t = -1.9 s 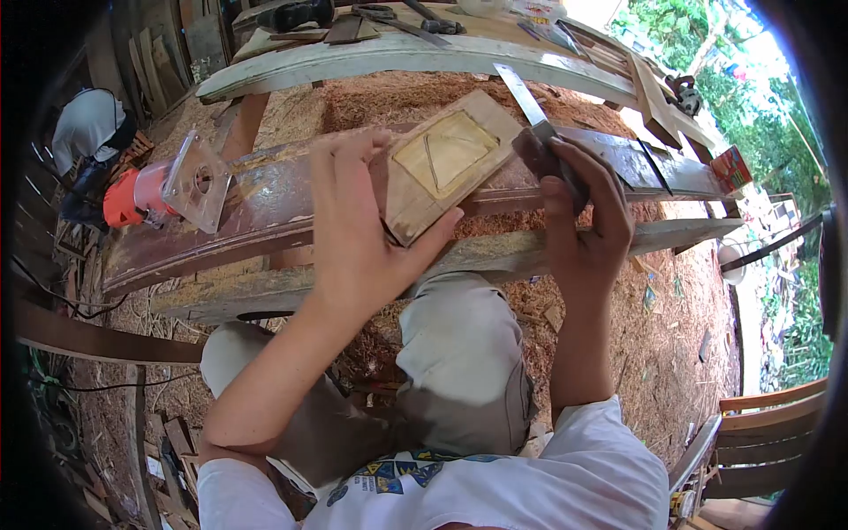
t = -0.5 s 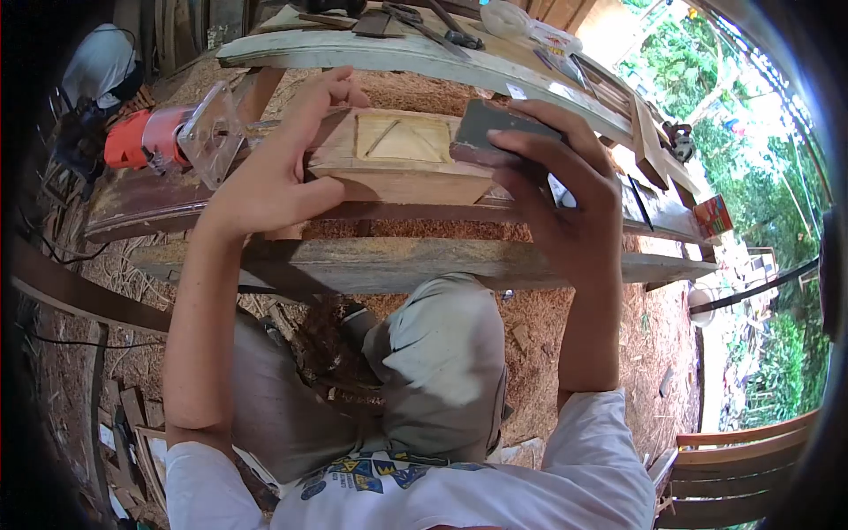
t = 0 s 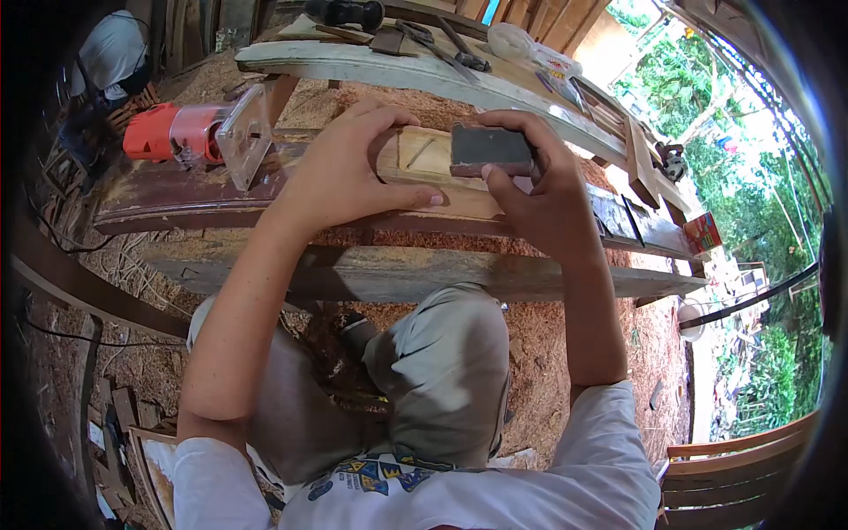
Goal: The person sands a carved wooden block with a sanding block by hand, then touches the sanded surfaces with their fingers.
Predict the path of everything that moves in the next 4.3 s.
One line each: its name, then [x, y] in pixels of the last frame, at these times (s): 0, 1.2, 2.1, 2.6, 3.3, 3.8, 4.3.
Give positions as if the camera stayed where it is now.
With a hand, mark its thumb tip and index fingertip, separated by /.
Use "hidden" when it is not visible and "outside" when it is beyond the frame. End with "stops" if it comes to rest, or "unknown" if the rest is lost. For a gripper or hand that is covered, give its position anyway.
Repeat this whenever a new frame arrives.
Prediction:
dark sanding block: [490, 151] [482, 149] [501, 163] [489, 152] [505, 163] [494, 150] [491, 142]
left hand: [423, 194]/[410, 123] [426, 194]/[401, 122] [418, 186]/[401, 119] [430, 194]/[408, 122] [429, 188]/[407, 121] [429, 195]/[408, 120] [453, 198]/[420, 128]
right hand: [493, 165]/[484, 116] [467, 157]/[470, 112] [479, 166]/[481, 123] [473, 163]/[474, 115] [483, 168]/[481, 126] [476, 152]/[484, 116] [491, 132]/[502, 116]

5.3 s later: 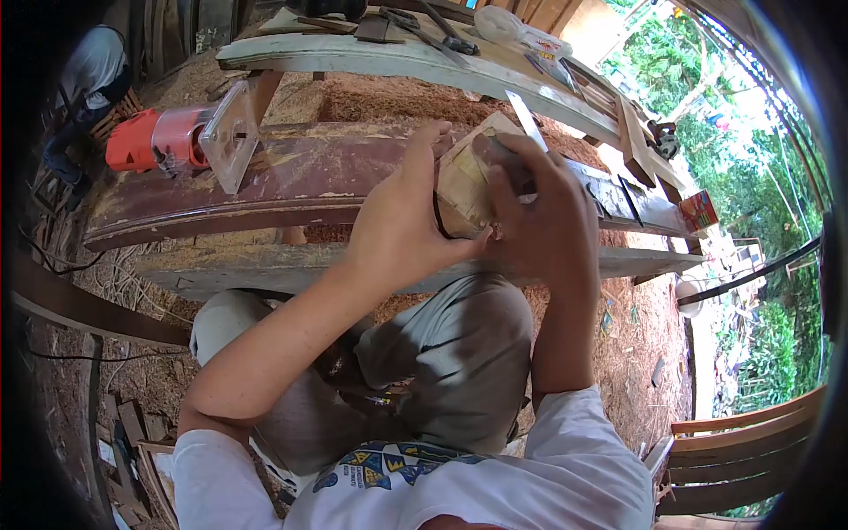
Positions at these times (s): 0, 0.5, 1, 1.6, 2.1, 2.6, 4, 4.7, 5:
carved wooden block: [470, 176] [478, 178] [471, 171] [468, 172] [443, 170] [446, 174] [430, 169] [437, 169] [446, 170]
dark sanding block: [504, 162] [498, 163] [497, 161] [496, 164] [478, 176] [489, 162] [539, 169] [503, 152] [495, 136]
left hand: [479, 233]/[443, 124] [487, 240]/[449, 127] [457, 245]/[466, 155] [414, 170]/[433, 134] [402, 217]/[414, 160] [367, 162]/[385, 130] [394, 214]/[384, 112] [412, 214]/[386, 121] [416, 212]/[382, 122]
right hand: [495, 170]/[507, 142] [494, 175]/[494, 145] [495, 165]/[498, 133] [497, 171]/[496, 129] [483, 186]/[473, 132] [486, 172]/[509, 121] [521, 187]/[553, 143] [514, 171]/[503, 148] [501, 147]/[493, 111]

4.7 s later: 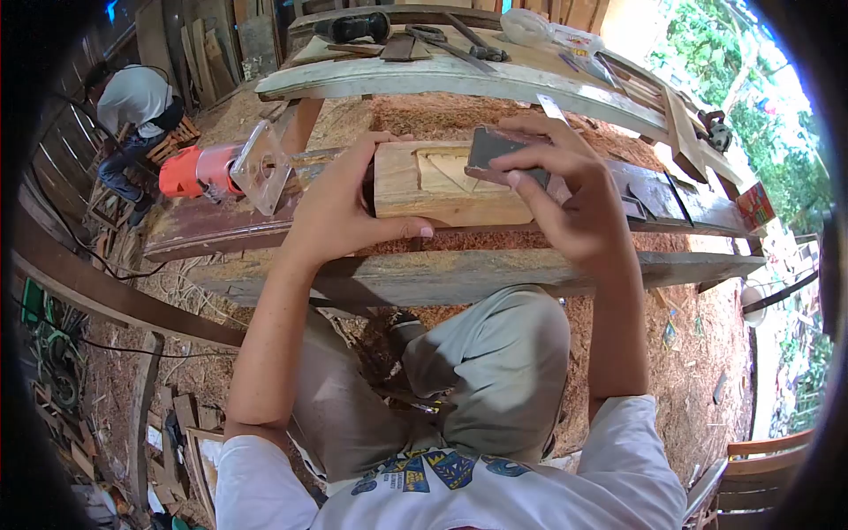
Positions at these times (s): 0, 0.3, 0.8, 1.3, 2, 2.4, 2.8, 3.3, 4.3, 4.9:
dark sanding block: [506, 158] [497, 143] [488, 141] [497, 137] [468, 139] [470, 152] [471, 151] [476, 148] [448, 146] [470, 162]
right hand: [522, 175]/[505, 154] [506, 152]/[491, 117] [496, 152]/[470, 119] [497, 147]/[480, 105] [474, 150]/[446, 107] [481, 159]/[458, 127] [492, 159]/[464, 134] [499, 153]/[466, 128] [434, 153]/[442, 115] [457, 179]/[460, 140]

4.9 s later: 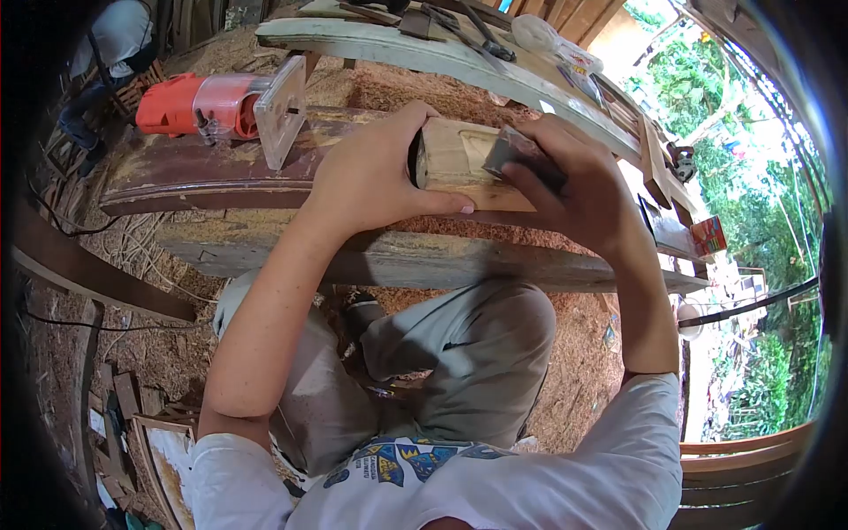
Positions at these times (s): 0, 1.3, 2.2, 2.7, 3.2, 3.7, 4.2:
carved wooden block: [477, 163] [476, 164] [477, 163] [478, 159] [486, 169] [483, 181] [489, 173]
dark sanding block: [523, 160] [498, 145] [492, 127] [523, 126] [555, 146] [523, 148] [539, 136]
left hand: [464, 202]/[432, 127] [456, 196]/[432, 128] [466, 202]/[434, 125] [472, 200]/[433, 126] [475, 218]/[441, 139] [491, 226]/[447, 152] [490, 225]/[445, 150]
right hand: [509, 172]/[517, 137] [495, 156]/[494, 124] [488, 129]/[492, 104] [510, 129]/[522, 105] [545, 145]/[558, 119] [513, 155]/[522, 117] [528, 133]/[541, 108]

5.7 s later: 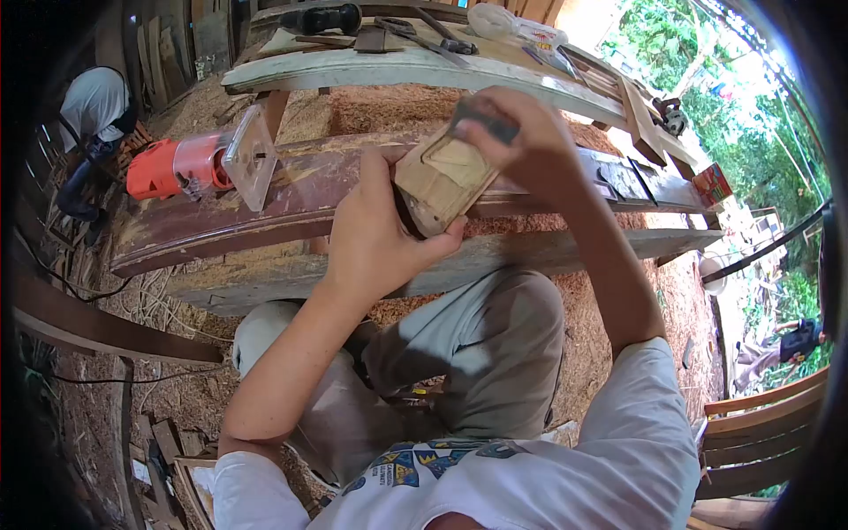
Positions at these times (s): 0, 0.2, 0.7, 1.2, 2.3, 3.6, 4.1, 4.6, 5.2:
carved wooden block: [452, 172] [448, 182] [445, 177] [452, 169] [445, 167] [441, 159] [429, 266] [334, 402] [131, 400]
dark sanding block: [484, 122] [464, 152] [470, 137] [489, 117] [523, 156] [526, 150] [525, 143] [340, 169] [41, 320]
left hand: [459, 222]/[406, 155] [458, 220]/[404, 153] [459, 219]/[403, 156] [458, 220]/[405, 155] [443, 222]/[398, 147] [443, 210]/[376, 138] [442, 360]/[249, 231] [270, 466]/[330, 334] [91, 461]/[122, 347]
right hand: [460, 132]/[467, 98] [444, 162]/[449, 119] [447, 146]/[458, 109] [467, 132]/[479, 101] [518, 147]/[526, 134] [511, 139]/[522, 132] [498, 143]/[492, 104] [270, 282]/[260, 131] unknown

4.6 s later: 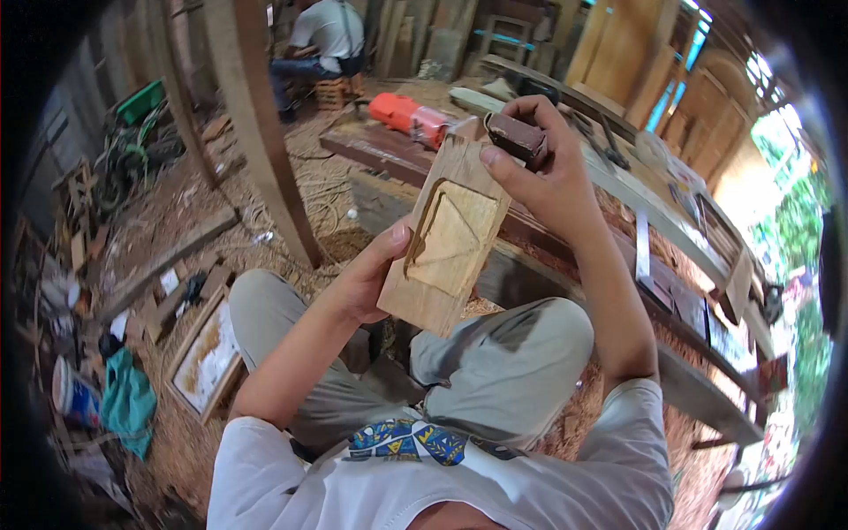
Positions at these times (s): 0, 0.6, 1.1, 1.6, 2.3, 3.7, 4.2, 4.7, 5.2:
carved wooden block: [450, 228] [325, 171] [282, 176] [315, 190] [322, 205] [329, 214] [315, 211] stops
dark sanding block: [517, 139] [389, 90] [309, 103] [323, 166] [315, 178] [321, 190] [317, 224] [320, 204] [317, 198]
left hand: [401, 221]/[462, 220] [256, 163]/[342, 153] [219, 161]/[278, 139] [252, 169]/[306, 139] [258, 183]/[310, 155] [285, 174]/[338, 166] [265, 172]/[321, 163] [263, 178]/[311, 157] [264, 177]/[317, 164]
right hand: [479, 152]/[500, 117] [373, 94]/[375, 72] [290, 111]/[297, 87] [314, 173]/[314, 147] [318, 189]/[304, 159] [338, 189]/[309, 173] [337, 219]/[302, 209] [335, 201]/[307, 180] [335, 208]/[306, 191]

